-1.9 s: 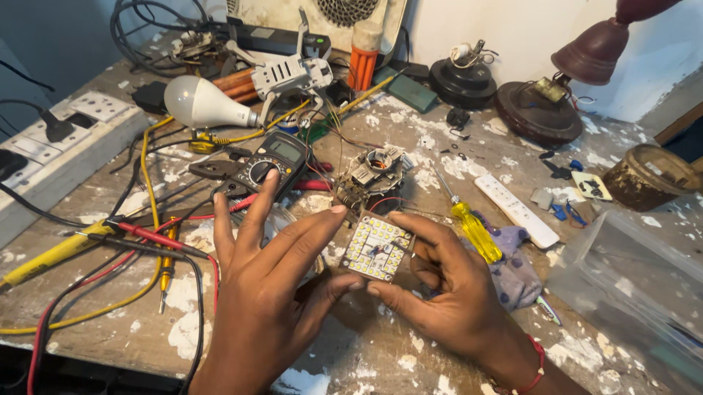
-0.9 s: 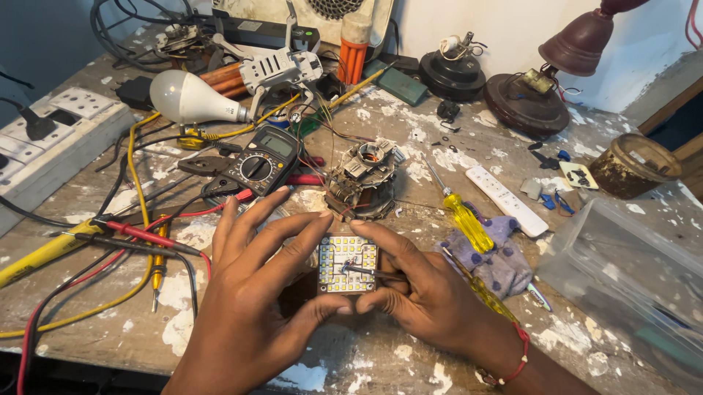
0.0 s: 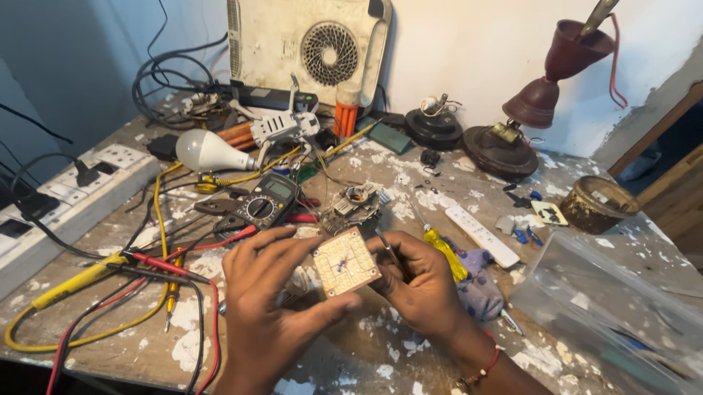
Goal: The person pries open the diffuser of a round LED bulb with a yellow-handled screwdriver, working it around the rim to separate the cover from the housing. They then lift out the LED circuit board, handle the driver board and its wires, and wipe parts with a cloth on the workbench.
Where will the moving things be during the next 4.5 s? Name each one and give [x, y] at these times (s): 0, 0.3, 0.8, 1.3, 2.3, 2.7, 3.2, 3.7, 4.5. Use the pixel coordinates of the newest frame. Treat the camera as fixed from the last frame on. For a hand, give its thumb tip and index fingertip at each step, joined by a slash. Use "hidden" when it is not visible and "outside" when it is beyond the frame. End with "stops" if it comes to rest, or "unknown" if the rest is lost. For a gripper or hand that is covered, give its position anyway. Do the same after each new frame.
square LED circuit board with wires: [345, 262] [405, 249] [411, 228] [400, 235] [390, 244] [376, 238] [380, 240] [388, 247] [385, 251]
slim translucent yellow screwdriver: [460, 317] [460, 317] [460, 317] [460, 317] [460, 317] [460, 317] [460, 317] [460, 317] [442, 259]
thin metal tweezers: [392, 252] [414, 238] [454, 213] [448, 223] [417, 226] [433, 226] [419, 234] [425, 237] [425, 237]
left hand: [356, 301]/[317, 239] [416, 282]/[381, 235] [391, 222]/[417, 257] [360, 237]/[400, 274] [391, 271]/[373, 206] [383, 260]/[360, 204] [392, 263]/[374, 211] [397, 267]/[381, 218] [395, 263]/[374, 221]
right hand: [367, 273]/[365, 254] [409, 256]/[400, 241] [436, 222]/[431, 235] [430, 234]/[427, 245] [417, 237]/[409, 243] [438, 235]/[438, 223] [413, 240]/[416, 226] [438, 258]/[444, 251] [412, 226]/[420, 218]

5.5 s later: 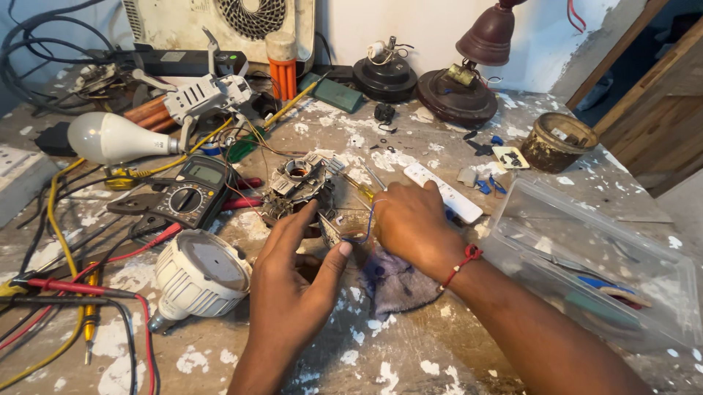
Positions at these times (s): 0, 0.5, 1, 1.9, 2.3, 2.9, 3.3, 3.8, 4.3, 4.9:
square LED circuit board with wires: [331, 229] [327, 228] [371, 253] [402, 272] [352, 244] [361, 249] [372, 258] [360, 250] [344, 251] [366, 265]
purple dotted cloth: [401, 282] [400, 276] [436, 249] [424, 248] [428, 306] [491, 282] [425, 290] [432, 281] [475, 332] [437, 248]
left hand: [343, 247]/[314, 203] [336, 248]/[307, 197] [370, 279]/[342, 213] [398, 289]/[384, 236] [354, 260]/[323, 217] [380, 266]/[337, 224] [383, 281]/[349, 229] [373, 274]/[338, 224] [351, 268]/[304, 226] [352, 268]/[346, 226]
right hand: [385, 224]/[388, 220] [394, 279]/[386, 236] [435, 221]/[450, 211] [410, 244]/[413, 233] [414, 309]/[405, 287] [478, 241]/[428, 223] [397, 261]/[391, 229] [410, 249]/[411, 227] [446, 324]/[425, 304] [425, 209]/[415, 199]

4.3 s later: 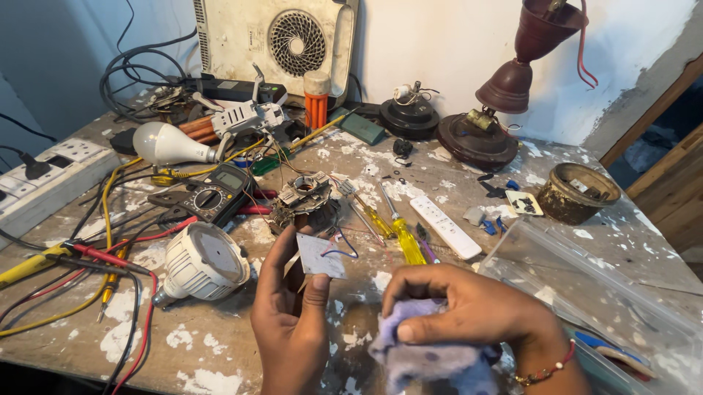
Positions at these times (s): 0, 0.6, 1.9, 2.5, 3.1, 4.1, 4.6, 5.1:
square LED circuit board with wires: [321, 256] [343, 274] [335, 265] [350, 305] [322, 307] [334, 318] [335, 311] [342, 301]
purple dotted cloth: [428, 351] [412, 270] [428, 282] stops
left hand: [324, 272]/[291, 229] [326, 272]/[331, 236] [322, 272]/[319, 229] [326, 317]/[315, 281] [313, 337]/[304, 290] [303, 281]/[309, 276] [328, 281]/[326, 274] [314, 272]/[317, 270]
right hand: [401, 337]/[389, 319] [406, 232]/[402, 223] [369, 296]/[365, 265] [363, 281]/[363, 288] [352, 280]/[354, 293] [345, 282]/[340, 265] [341, 291]/[331, 283] [353, 287]/[347, 279]

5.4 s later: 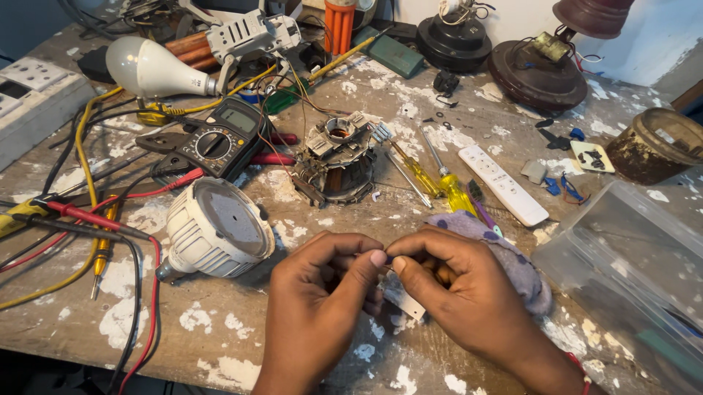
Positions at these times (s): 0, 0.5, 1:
left hand: [379, 259]/[379, 254] [348, 242]/[359, 223] [346, 246]/[350, 233]
right hand: [399, 270]/[390, 264] [394, 262]/[397, 249] [384, 240]/[377, 201]

